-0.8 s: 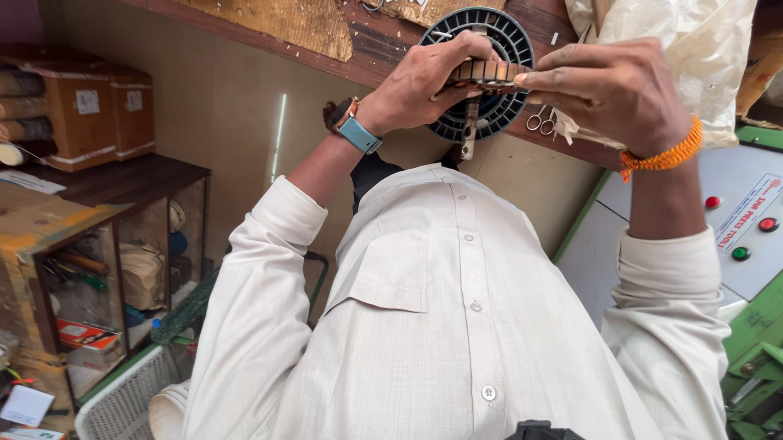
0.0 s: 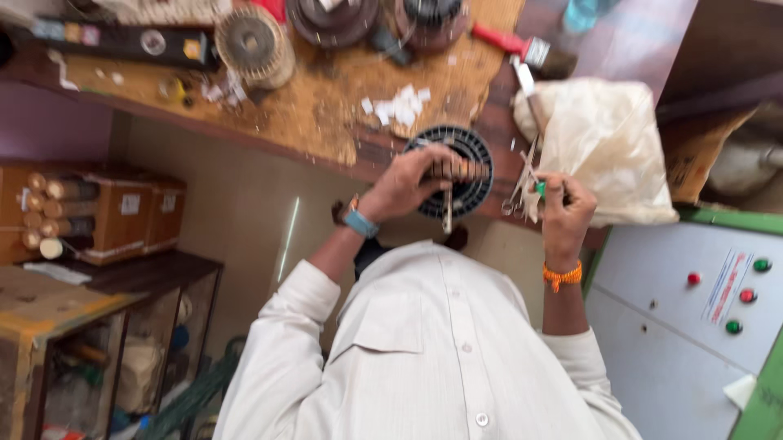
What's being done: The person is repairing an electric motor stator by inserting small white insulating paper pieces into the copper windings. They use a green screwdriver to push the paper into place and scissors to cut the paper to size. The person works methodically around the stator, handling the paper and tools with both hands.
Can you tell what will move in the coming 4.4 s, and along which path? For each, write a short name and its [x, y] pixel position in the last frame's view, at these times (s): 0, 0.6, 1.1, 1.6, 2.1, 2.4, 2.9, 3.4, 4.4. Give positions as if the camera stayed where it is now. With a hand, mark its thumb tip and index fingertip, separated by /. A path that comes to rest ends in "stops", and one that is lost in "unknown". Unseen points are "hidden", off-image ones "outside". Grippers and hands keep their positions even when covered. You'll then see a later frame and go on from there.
copper-wound motor stator: [458, 170] [456, 177] [452, 180] [454, 184] [457, 186] [459, 187] [460, 179] [468, 173] [484, 163]
green-handled screwdriver: [540, 186] [521, 176] [518, 207] [500, 225] [487, 217] [495, 218] [506, 219] [550, 221] [508, 205]
left hand: [452, 187]/[458, 159] [446, 184]/[453, 164] [448, 196]/[455, 167] [450, 199]/[452, 175] [453, 201]/[455, 177] [455, 203]/[456, 179] [457, 195]/[456, 163] unknown
right hand: [551, 163]/[535, 168] [530, 164]/[511, 161] [508, 210]/[513, 193] [487, 226]/[484, 206] [486, 212]/[475, 201] [491, 211]/[476, 203] [495, 215]/[492, 208] [534, 219]/[546, 209] [517, 218]/[514, 208]

